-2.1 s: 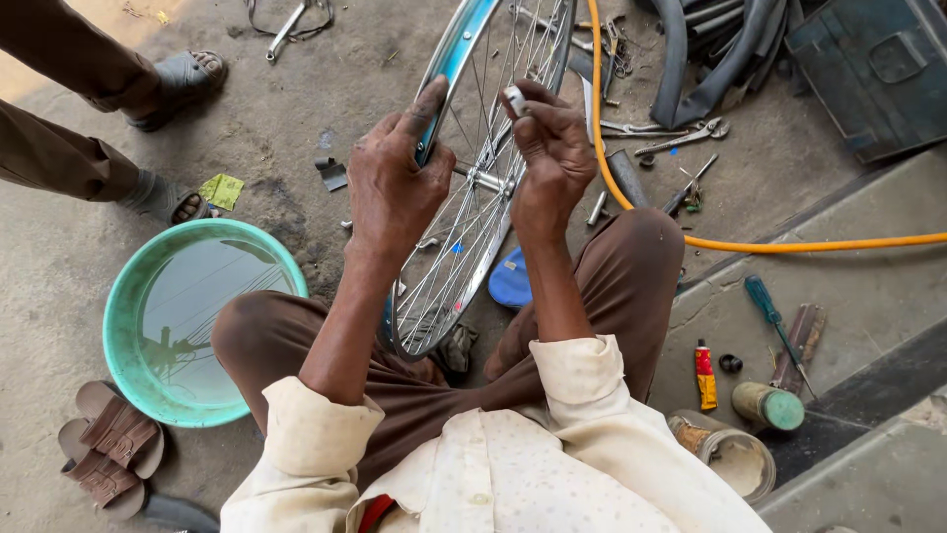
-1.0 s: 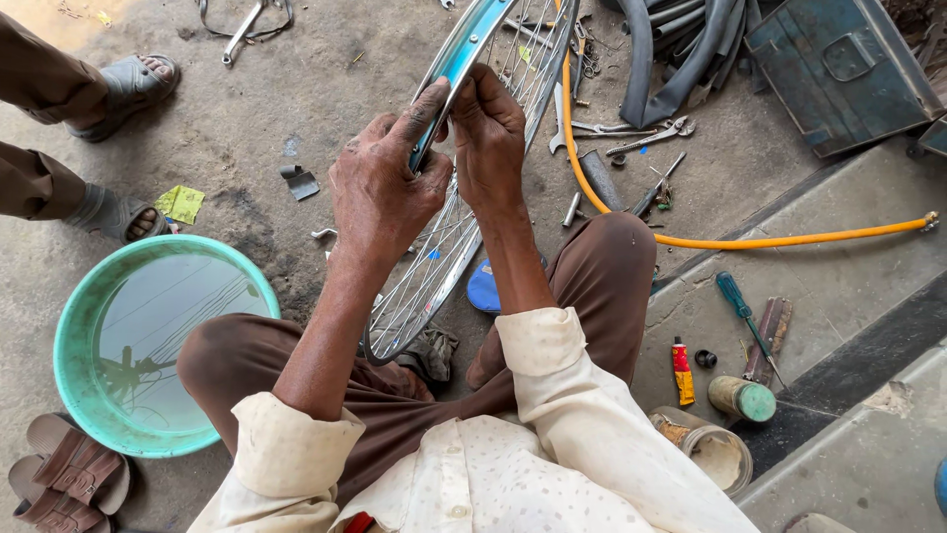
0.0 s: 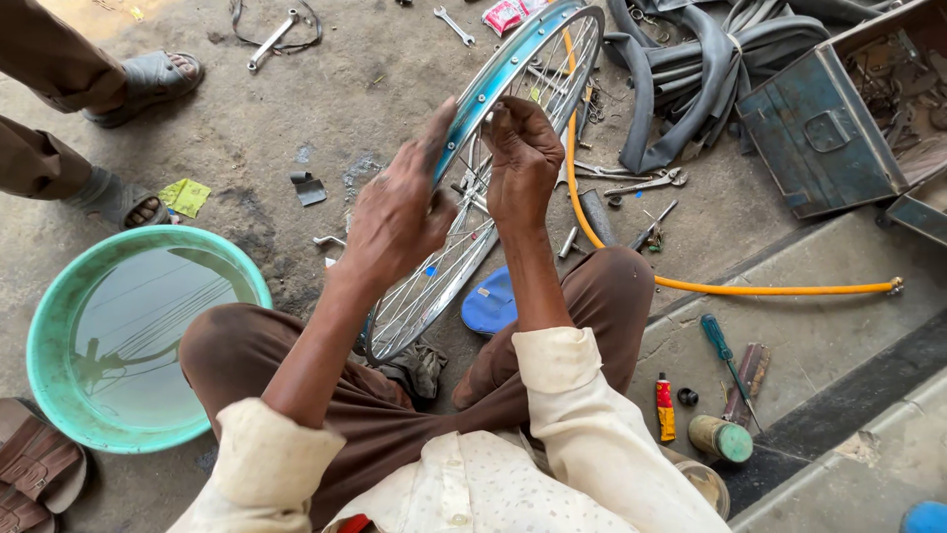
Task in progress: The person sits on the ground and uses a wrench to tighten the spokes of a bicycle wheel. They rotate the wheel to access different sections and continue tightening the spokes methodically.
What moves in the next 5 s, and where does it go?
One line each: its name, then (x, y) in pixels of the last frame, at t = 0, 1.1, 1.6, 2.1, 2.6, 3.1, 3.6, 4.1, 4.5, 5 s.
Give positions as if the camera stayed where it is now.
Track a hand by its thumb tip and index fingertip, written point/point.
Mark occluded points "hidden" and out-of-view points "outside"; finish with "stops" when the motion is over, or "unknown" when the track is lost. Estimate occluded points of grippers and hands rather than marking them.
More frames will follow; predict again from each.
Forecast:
bicycle wheel with blue rim: (476, 181) (473, 173) (483, 166) (478, 180) (473, 179) (464, 172) (449, 170) (451, 185) (460, 180) (471, 197)
small round metal spoke wrench: (490, 116) (462, 137) (487, 144) (470, 157) (449, 144) (451, 141) (439, 130) (443, 112) (455, 116) (471, 129)
left hand: (439, 198)/(447, 93) (424, 183)/(445, 113) (455, 187)/(466, 114) (446, 200)/(454, 130) (421, 188)/(434, 122) (403, 225)/(399, 171) (430, 144)/(426, 71) (421, 147)/(427, 81) (441, 144)/(440, 86) (442, 172)/(441, 81)
right hand: (504, 117)/(503, 107) (466, 142)/(441, 117) (460, 125)/(471, 112) (447, 166)/(442, 133) (446, 159)/(443, 116) (465, 130)/(453, 126) (442, 149)/(449, 136) (462, 108)/(444, 92) (460, 112)/(444, 92) (484, 126)/(469, 93)

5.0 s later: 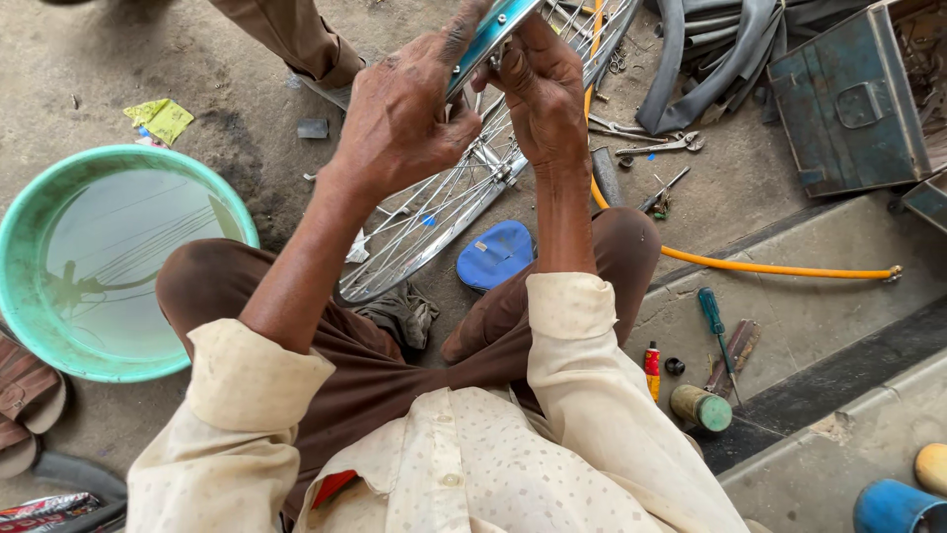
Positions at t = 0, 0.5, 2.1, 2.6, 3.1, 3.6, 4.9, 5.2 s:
bicycle wheel with blue rim: (488, 141) (426, 186) (438, 149) (437, 162) (442, 161) (458, 160) (466, 148) (461, 132)
small round metal spoke wrench: (496, 59) (417, 122) (445, 117) (459, 118) (457, 120) (506, 103) hidden (462, 88)
left hand: (457, 109)/outside (391, 169)/(358, 67) (405, 168)/(411, 81) outside outside (470, 189)/(466, 83) (478, 159)/(478, 41) (442, 150)/(448, 35)
right hand: (511, 57)/(496, 13) (421, 113)/(409, 75) (459, 124)/(457, 99) (463, 130)/(469, 106) (469, 128)/(471, 105) (514, 104)/(515, 83) (484, 59)/(480, 40) (475, 88)/(466, 40)

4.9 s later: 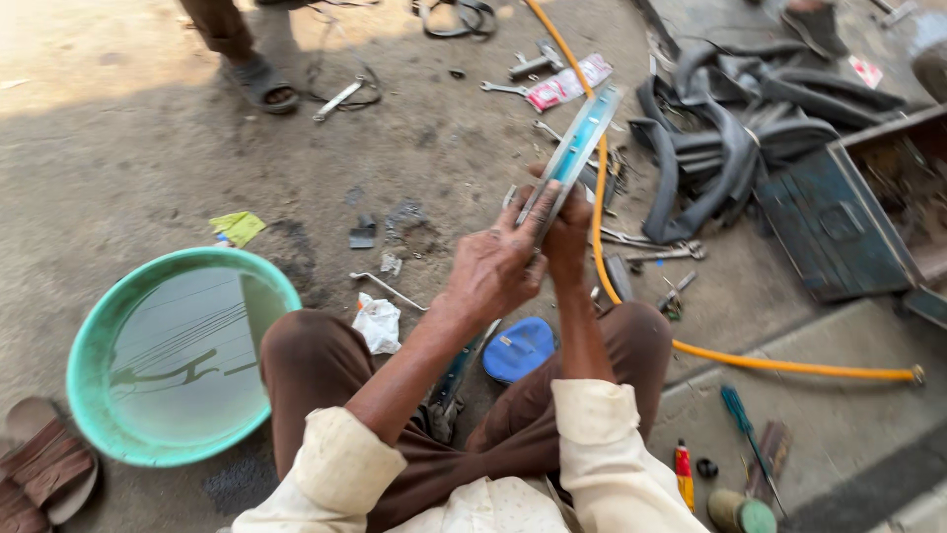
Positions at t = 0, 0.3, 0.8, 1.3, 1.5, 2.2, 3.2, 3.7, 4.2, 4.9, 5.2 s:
bicycle wheel with blue rim: (525, 252) (524, 239) (538, 226) (534, 227) (528, 230) (565, 203) (544, 218) (545, 219) (542, 216) (554, 247) (554, 260)
small round metal spoke wrench: hidden (525, 207) (541, 181) (534, 187) (529, 190) hidden (587, 185) (584, 172) (574, 160) (608, 205) (546, 215)
left hand: (538, 260)/(544, 175) (507, 252)/(520, 171) (519, 229)/(547, 151) (509, 226)/(538, 156) (503, 236)/(526, 163) (543, 237)/(538, 184) outside (352, 133)/(358, 102) (565, 175)/(573, 130) (508, 239)/(535, 194) (539, 229)/(562, 186)
right hand: (539, 187)/(535, 174) (536, 207)/(528, 174) (546, 192)/(553, 168) (541, 184)/(534, 154) (539, 195)/(529, 162) (543, 190)/(554, 171) (571, 172)/(592, 163) (569, 176)/(592, 163) (562, 170)/(579, 158) (601, 222)/(609, 218) (545, 226)/(554, 216)

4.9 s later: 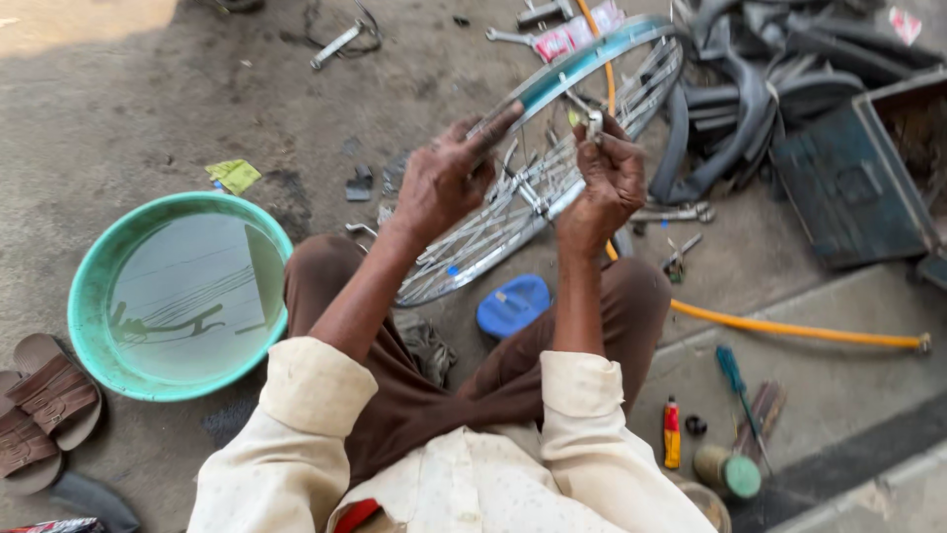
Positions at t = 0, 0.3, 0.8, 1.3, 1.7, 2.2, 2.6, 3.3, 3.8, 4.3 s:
bicycle wheel with blue rim: (533, 170) (536, 190) (548, 185) (549, 164) (544, 151) (536, 140) (518, 133) (527, 159) (524, 176) (512, 188)
small round metal spoke wrench: (593, 127) (531, 143) (560, 123) (553, 104) (546, 96) hidden hidden hidden (539, 114) (505, 106)
left hand: (485, 164)/(510, 107) (519, 153)/(541, 100) (534, 144)/(559, 90) (524, 133)/(552, 74) (524, 124)/(548, 62) (512, 135)/(529, 69) (485, 127)/(489, 56) (509, 120)/(523, 58) (461, 165)/(480, 115) (469, 138)/(494, 85)
right hand: (586, 147)/(595, 142) (530, 156)/(538, 144) (555, 142)/(563, 136) (553, 107)/(563, 89) (539, 112)/(553, 92) (510, 86)/(510, 59) (495, 94)/(498, 67) (525, 111)/(531, 93) (542, 134)/(539, 127) (512, 119)/(507, 110)

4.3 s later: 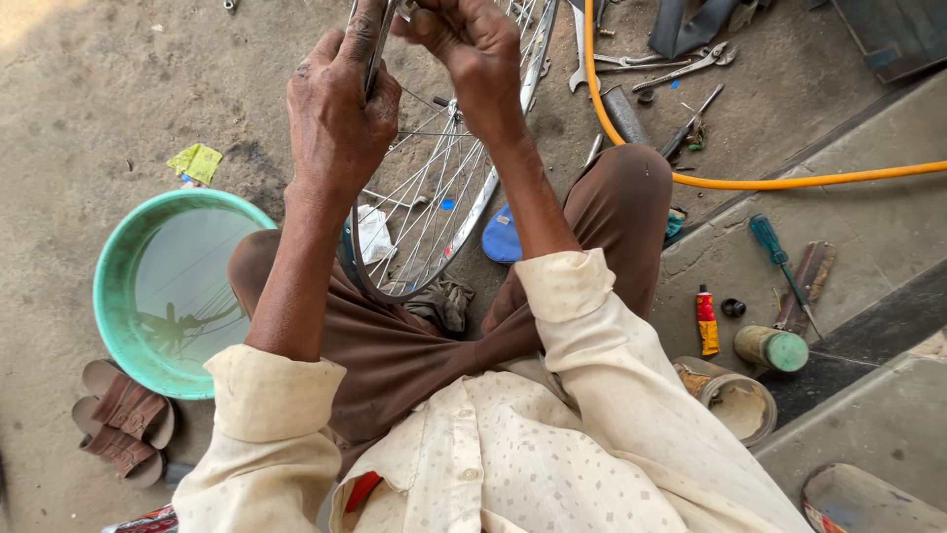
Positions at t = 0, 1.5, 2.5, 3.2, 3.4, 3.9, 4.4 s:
bicycle wheel with blue rim: (447, 116) (441, 112) (440, 85) (436, 82) (445, 68) (443, 57) (418, 56)
small round metal spoke wrench: (405, 7) (398, 20) (396, 57) (376, 20) (405, 3) (442, 11) (373, 30)
left hand: (375, 66)/outside (358, 86)/(359, 11) (349, 112)/(336, 15) (343, 95)/outside (364, 84)/outside (399, 89)/outside (353, 117)/(336, 21)
right hand: (421, 24)/(411, 13) (393, 41)/(386, 41) (398, 79)/(398, 65) (380, 21)/(362, 0) (392, 19)/outside (408, 18)/outside (387, 26)/outside

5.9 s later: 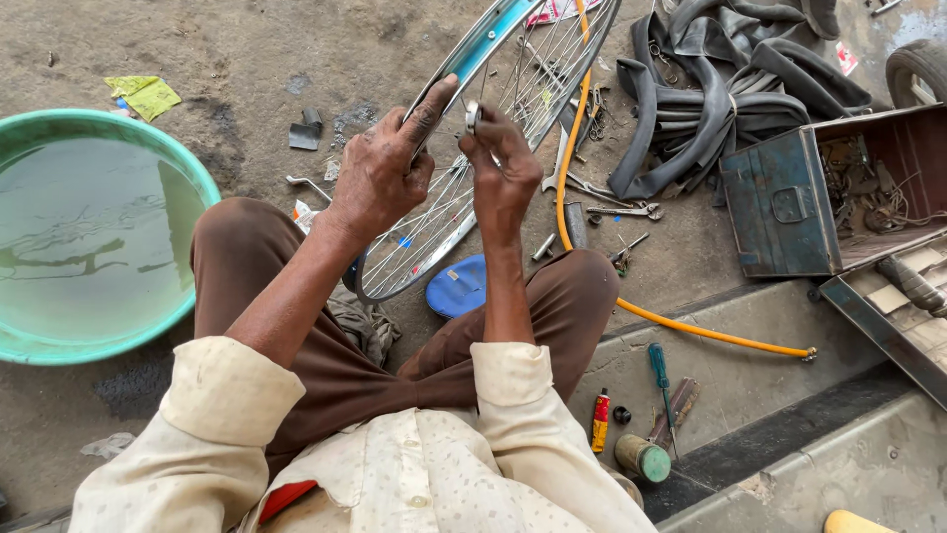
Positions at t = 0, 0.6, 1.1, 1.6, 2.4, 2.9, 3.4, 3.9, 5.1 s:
bicycle wheel with blue rim: (481, 141) (492, 124) (512, 145) (500, 140) (491, 138) (493, 140) (478, 161) stops
small round metal spoke wrench: (472, 117) (475, 102) (492, 136) (488, 120) (452, 105) (467, 104) (485, 91) (513, 104) (461, 112)
left hand: (417, 158)/(444, 80) (421, 156)/(454, 75) (435, 173)/(472, 112) (431, 171)/(467, 97) (399, 156)/(429, 88) (416, 159)/(446, 81) (436, 148)/(468, 58) (423, 178)/(461, 97) (412, 160)/(452, 85)
right hand: (467, 135)/(469, 126) (487, 102)/(474, 75) (509, 132)/(477, 107) (462, 117)/(466, 89) (445, 116)/(440, 69) (448, 114)/(465, 77) (469, 101)/(483, 62) (536, 113)/(531, 99) (455, 112)/(457, 70)

